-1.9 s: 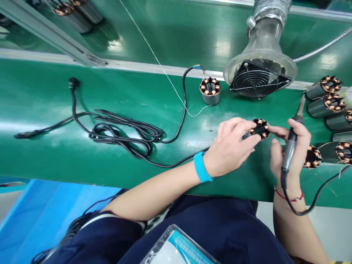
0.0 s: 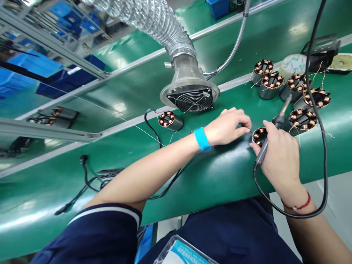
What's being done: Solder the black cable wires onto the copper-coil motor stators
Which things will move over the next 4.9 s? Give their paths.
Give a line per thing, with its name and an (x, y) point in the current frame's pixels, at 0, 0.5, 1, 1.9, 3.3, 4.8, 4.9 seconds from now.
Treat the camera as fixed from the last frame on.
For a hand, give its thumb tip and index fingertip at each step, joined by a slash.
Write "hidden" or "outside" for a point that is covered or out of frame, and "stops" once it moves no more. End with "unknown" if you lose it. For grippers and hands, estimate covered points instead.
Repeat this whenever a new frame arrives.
left hand: (247, 130)/(248, 133) (244, 130)/(246, 132) (247, 129)/(251, 132) (245, 130)/(252, 127) (255, 133)/(248, 136) (248, 130)/(251, 128) (248, 130)/(250, 128)
right hand: (254, 141)/(264, 123) (252, 143)/(257, 123) stops

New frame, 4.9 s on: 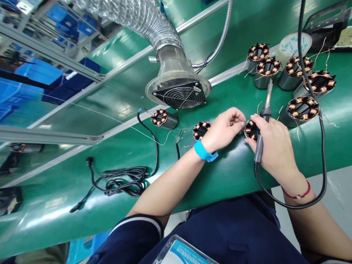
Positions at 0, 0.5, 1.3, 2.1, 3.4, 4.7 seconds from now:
soldering iron: (262, 130) (263, 130) (263, 130) (262, 130) (264, 129) (201, 132)
copper-coil motor stator: (201, 131) (201, 131) (201, 131) (201, 131) (201, 131) (196, 136)
copper-coil motor stator: (251, 130) (252, 130) (251, 130) (250, 130) (253, 129) (279, 115)
thin solder wire: (130, 126) (130, 126) (130, 126) (130, 126) (130, 126) (109, 115)
left hand: (243, 124)/(244, 122) (246, 126)/(245, 126) (246, 124)/(242, 129) (246, 126)/(243, 127) (245, 126)/(242, 130) (173, 139)/(176, 141)
right hand: (247, 138)/(250, 117) (248, 137)/(250, 117) (246, 138)/(250, 117) (247, 137)/(250, 117) (248, 135)/(251, 116) (193, 142)/(190, 124)

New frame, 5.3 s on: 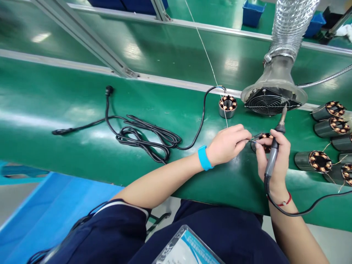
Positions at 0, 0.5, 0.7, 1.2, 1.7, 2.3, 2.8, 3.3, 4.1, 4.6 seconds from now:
soldering iron: (276, 144) (281, 151) (274, 153) (272, 151) (290, 183) (284, 184) (283, 184) (287, 178) (280, 147) (280, 150)
black power cable: (141, 142) (144, 141) (145, 142) (146, 142) (150, 141) (150, 142) stops
thin solder wire: (215, 77) (221, 77) (213, 82) (222, 85) (221, 94) (222, 98) (222, 100) (222, 98) (217, 89) (196, 82)
left hand: (245, 138)/(249, 142) (250, 141)/(252, 144) (248, 140)/(252, 145) (247, 142)/(252, 148) (247, 141)/(249, 148) (248, 140)/(250, 148) (249, 139)/(251, 147) (250, 139)/(251, 147) (252, 141)/(253, 145) (254, 145)/(255, 145)
right hand: (256, 146)/(271, 131) (258, 153)/(275, 137) (257, 154)/(270, 139) (261, 149)/(261, 134) (272, 176)/(285, 169) (269, 179)/(276, 175) (269, 180)/(275, 177) (270, 170)/(284, 160) (262, 149)/(271, 136) (262, 150)/(273, 136)

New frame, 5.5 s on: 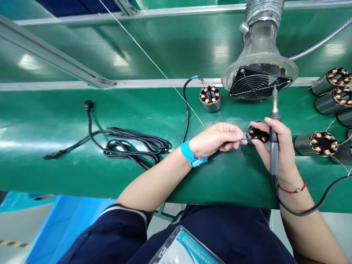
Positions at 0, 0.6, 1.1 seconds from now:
soldering iron: (274, 138) (276, 136) (288, 143)
copper-coil motor stator: (256, 134) (256, 132) (202, 116)
black power cable: (130, 151) (135, 146) (116, 153)
left hand: (247, 137)/(244, 143) (255, 143)/(247, 152) (201, 100)/(198, 94)
right hand: (252, 143)/(265, 119) (258, 138)/(267, 121) (271, 138)/(277, 123)

